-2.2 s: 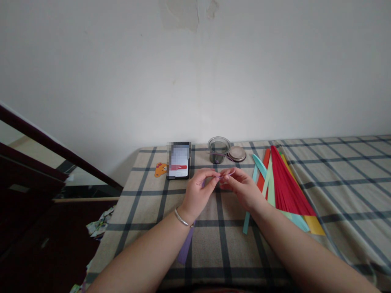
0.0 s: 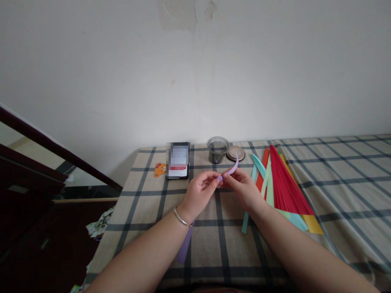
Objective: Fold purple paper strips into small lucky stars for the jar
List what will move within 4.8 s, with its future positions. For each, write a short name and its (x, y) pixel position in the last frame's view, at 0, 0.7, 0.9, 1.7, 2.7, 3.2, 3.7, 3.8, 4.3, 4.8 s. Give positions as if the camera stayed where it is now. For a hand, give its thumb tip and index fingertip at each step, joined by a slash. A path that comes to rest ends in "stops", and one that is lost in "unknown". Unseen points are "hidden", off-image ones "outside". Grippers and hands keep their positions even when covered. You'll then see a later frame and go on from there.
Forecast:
right hand: (223, 175)/(224, 177) (222, 178)/(220, 177) (221, 178)/(219, 178) (222, 176)/(224, 181) (223, 181)/(227, 184) (223, 182)/(227, 183) (221, 179)/(225, 179) (222, 177)/(224, 178) (222, 175)/(223, 176) (223, 175)/(225, 175)

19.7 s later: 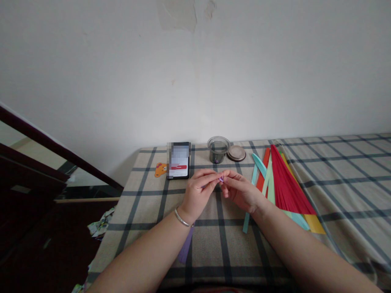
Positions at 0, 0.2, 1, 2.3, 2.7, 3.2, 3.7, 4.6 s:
purple paper strip (lucky star): (221, 179) (222, 178) (219, 180) (218, 180) (217, 178) (216, 182) (217, 185) (212, 180)
left hand: (217, 180)/(224, 175) (218, 181)/(224, 175) (218, 183)/(221, 177) (215, 183)/(218, 180) (215, 182)/(218, 180) (214, 184)/(216, 184) (213, 186)/(216, 186) (213, 182)/(216, 182)
right hand: (223, 179)/(222, 179) (223, 178)/(223, 179) (221, 178)/(220, 180) (220, 179)/(223, 175) (220, 182)/(218, 179) (223, 183)/(222, 185) (224, 185)/(223, 188) (227, 178)/(226, 180)

